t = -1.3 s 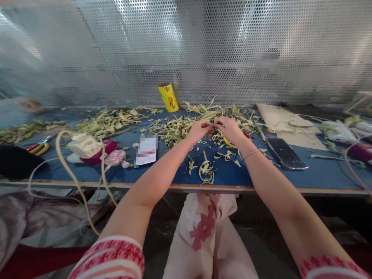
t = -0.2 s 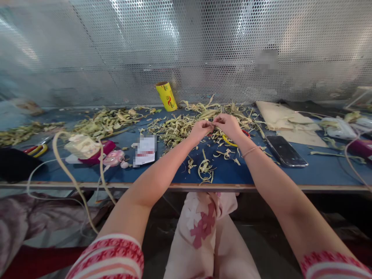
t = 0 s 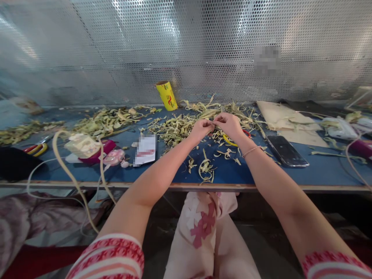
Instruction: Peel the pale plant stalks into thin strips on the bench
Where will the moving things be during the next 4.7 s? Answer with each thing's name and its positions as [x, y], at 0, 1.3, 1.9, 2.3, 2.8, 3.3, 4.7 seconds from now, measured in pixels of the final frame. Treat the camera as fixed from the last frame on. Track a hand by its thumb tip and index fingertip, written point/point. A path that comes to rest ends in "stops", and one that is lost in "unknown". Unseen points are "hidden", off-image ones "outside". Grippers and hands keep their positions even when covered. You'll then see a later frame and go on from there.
left hand: [215, 126]/[215, 127] [214, 122]/[213, 124] [214, 120]/[211, 123] [214, 120]/[212, 122] [214, 120]/[212, 122] [212, 121]/[212, 122] [211, 121]/[208, 124]
right hand: [214, 123]/[214, 122] [213, 121]/[216, 115] [215, 117]/[216, 115] [214, 119]/[216, 117] [212, 120]/[215, 121] [213, 122]/[215, 123] [214, 122]/[212, 124]

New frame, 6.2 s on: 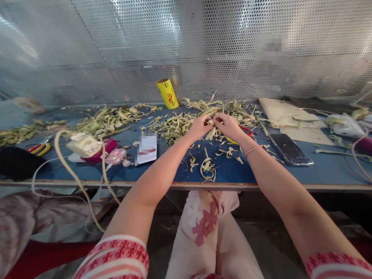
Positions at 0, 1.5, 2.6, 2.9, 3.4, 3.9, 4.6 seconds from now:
pale plant stalk: [211, 124] [211, 122] [212, 119] [212, 120] [211, 127] [207, 117] [210, 125]
left hand: [211, 126]/[211, 124] [208, 125]/[207, 127] [205, 123]/[204, 126] [205, 123]/[202, 126] [209, 125]/[206, 128] [206, 116]/[206, 118] [209, 133]/[209, 127]
right hand: [213, 121]/[214, 123] [215, 123]/[218, 126] [214, 121]/[215, 127] [215, 122]/[215, 127] [218, 123]/[222, 125] [214, 119]/[214, 123] [218, 132]/[215, 133]

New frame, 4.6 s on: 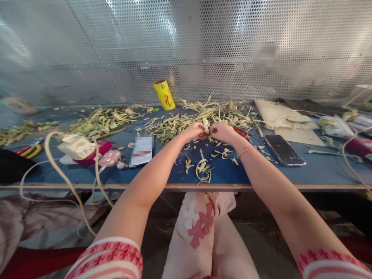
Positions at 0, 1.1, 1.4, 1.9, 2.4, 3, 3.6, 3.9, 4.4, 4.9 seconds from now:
left hand: [205, 134]/[205, 129] [210, 129]/[206, 126] [209, 129]/[206, 127] [209, 130]/[207, 127] [210, 131]/[206, 127] [209, 128]/[205, 125] stops

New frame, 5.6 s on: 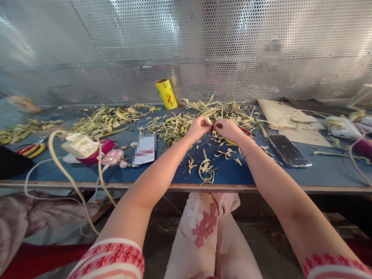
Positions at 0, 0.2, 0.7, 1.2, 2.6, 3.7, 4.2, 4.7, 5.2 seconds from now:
left hand: [210, 130]/[208, 124] [211, 130]/[208, 125] [214, 131]/[212, 127] [216, 131]/[213, 129] [212, 127]/[212, 128] [212, 123]/[210, 126] [216, 121]/[210, 124] [214, 116]/[211, 120] [213, 117]/[211, 120]
right hand: [216, 128]/[213, 129] [215, 128]/[213, 130] [217, 128]/[214, 129] [216, 128]/[214, 130] [215, 128]/[213, 128] [217, 127]/[213, 127] [216, 125]/[214, 124] [215, 120]/[215, 120] [214, 121]/[213, 121]

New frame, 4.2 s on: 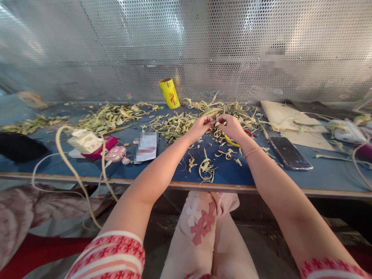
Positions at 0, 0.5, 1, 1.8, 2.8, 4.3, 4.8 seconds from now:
right hand: [218, 125]/[216, 124] [217, 121]/[216, 120] [216, 121]/[215, 121] [214, 122]/[216, 122] [211, 121]/[215, 124] [218, 122]/[215, 122] [215, 120]/[218, 126]

